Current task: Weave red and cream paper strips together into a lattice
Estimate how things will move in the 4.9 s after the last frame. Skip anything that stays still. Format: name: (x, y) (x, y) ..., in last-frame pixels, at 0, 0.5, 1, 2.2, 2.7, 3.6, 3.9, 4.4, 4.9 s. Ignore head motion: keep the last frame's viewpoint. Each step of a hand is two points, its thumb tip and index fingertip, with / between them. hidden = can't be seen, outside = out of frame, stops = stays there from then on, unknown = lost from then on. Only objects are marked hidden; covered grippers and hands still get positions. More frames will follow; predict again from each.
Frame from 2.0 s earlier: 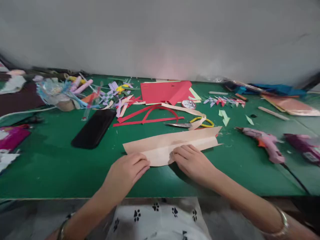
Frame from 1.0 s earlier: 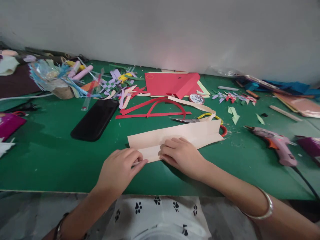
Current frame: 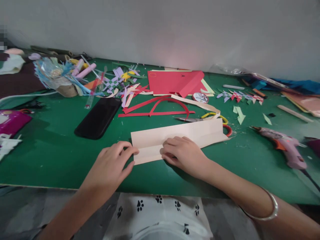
creased cream paper sheet: (178, 138) (179, 141) (169, 144) (168, 144) (170, 144) (167, 144) stops
left hand: (133, 157)/(139, 155) (160, 178)/(163, 164) (163, 154)/(159, 160) (162, 155)/(157, 161) (157, 155)/(157, 160) (159, 155)/(167, 150) (168, 169)/(179, 157) (173, 190)/(180, 159) (191, 185)/(196, 158)
right hand: (163, 154)/(165, 157) (178, 152)/(178, 157) (175, 157)/(175, 160) (178, 153)/(181, 157) (178, 153)/(182, 157) (205, 150)/(208, 155) (204, 149)/(209, 155) stops

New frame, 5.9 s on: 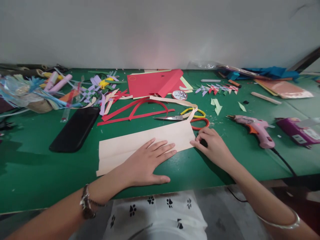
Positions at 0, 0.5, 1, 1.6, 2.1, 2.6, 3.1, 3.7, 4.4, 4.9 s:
right hand: (191, 141)/(197, 146) (190, 140)/(197, 146) (191, 140)/(197, 145) (183, 145)/(190, 142) (198, 137)/(198, 141) (177, 180)/(173, 149) (178, 177)/(172, 148) (178, 176)/(172, 149) (165, 160)/(165, 157) (163, 156)/(164, 158)

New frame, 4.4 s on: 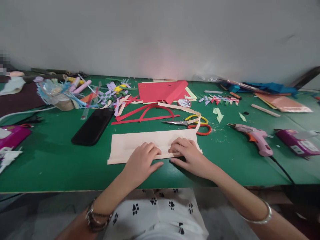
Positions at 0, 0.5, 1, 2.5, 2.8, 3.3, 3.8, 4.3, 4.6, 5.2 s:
left hand: (161, 162)/(159, 159) (154, 154)/(149, 163) (151, 154)/(146, 162) (157, 187)/(153, 159) (151, 188)/(149, 161) (159, 182)/(150, 158) (166, 187)/(162, 157) (163, 190)/(159, 159) (162, 189)/(158, 159) (154, 164)/(158, 154)
right hand: (171, 159)/(171, 156) (169, 154)/(170, 157) (166, 152)/(171, 154) (167, 150)/(171, 155) (174, 150)/(179, 152) (188, 144)/(193, 149) (188, 144)/(192, 149) (162, 154)/(164, 150) (184, 149)/(186, 147) (182, 155)/(178, 153)

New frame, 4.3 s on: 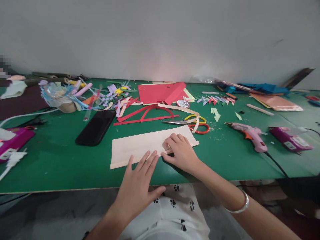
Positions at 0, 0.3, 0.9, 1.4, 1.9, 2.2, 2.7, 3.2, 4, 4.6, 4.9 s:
creased cream paper sheet: (153, 144) (152, 145) (154, 145) (146, 149) (158, 140) (160, 140) (163, 143) (164, 150) (166, 152) (163, 151) (165, 152)
left hand: (165, 186)/(160, 157) (164, 185)/(160, 157) (156, 162)/(159, 152) (169, 141)/(163, 149) (116, 133)/(111, 143) (115, 126)/(117, 125) (158, 150)/(154, 155) (158, 157)/(152, 161) (123, 159)/(134, 161) (157, 161)/(159, 162) (167, 147)/(163, 157)
right hand: (163, 152)/(165, 149) (184, 147)/(186, 145) (182, 153)/(179, 151) (169, 143)/(177, 151) (193, 133)/(196, 141) (195, 134)/(197, 142) (177, 150)/(176, 153) (171, 158)/(173, 162) (207, 154)/(203, 155) (180, 157)/(175, 157) (179, 147)/(179, 158)

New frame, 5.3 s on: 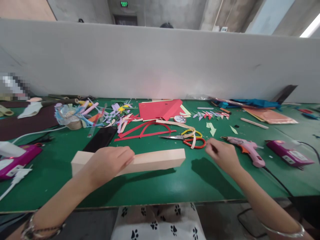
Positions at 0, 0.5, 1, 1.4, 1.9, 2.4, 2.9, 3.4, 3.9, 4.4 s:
creased cream paper sheet: (131, 162) (145, 164) (154, 156) (146, 152) (143, 155) (141, 161) (146, 156) (148, 155) (153, 162) (157, 165)
left hand: (135, 156)/(129, 163) (159, 158)/(152, 166) (113, 143)/(109, 153) (146, 149)/(144, 139) (153, 153)/(143, 158) (160, 158)/(148, 163) (118, 160)/(112, 165) (126, 166)/(121, 171) (138, 194)/(127, 194) (153, 114)/(148, 104)
right hand: (208, 145)/(205, 152) (163, 161)/(173, 169) (178, 152)/(186, 161) (170, 148)/(173, 153) (176, 147)/(182, 150) (164, 155)/(170, 161) (187, 148)/(186, 157) (178, 150)/(176, 152) (175, 160)/(171, 165) (168, 139)/(162, 142)

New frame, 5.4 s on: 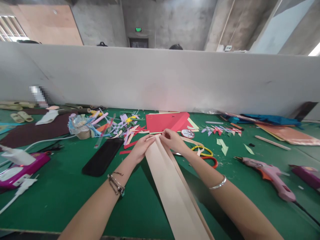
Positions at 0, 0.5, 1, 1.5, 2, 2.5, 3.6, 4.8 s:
creased cream paper sheet: (173, 187) (172, 186) (175, 190) (161, 184) (169, 183) (169, 184) (189, 181) (181, 176)
left hand: (159, 138)/(157, 139) (159, 138)/(155, 138) (160, 139)/(157, 139) (170, 127)/(166, 134) (174, 124)/(170, 132) (174, 125)/(170, 132) (172, 126)/(169, 132) (165, 122)/(163, 128)
right hand: (160, 136)/(164, 138) (158, 139)/(163, 141) (163, 134)/(168, 140) (172, 128)/(176, 135) (175, 125)/(179, 132) (173, 126)/(178, 133) (172, 126)/(179, 133) (167, 132)/(177, 138)

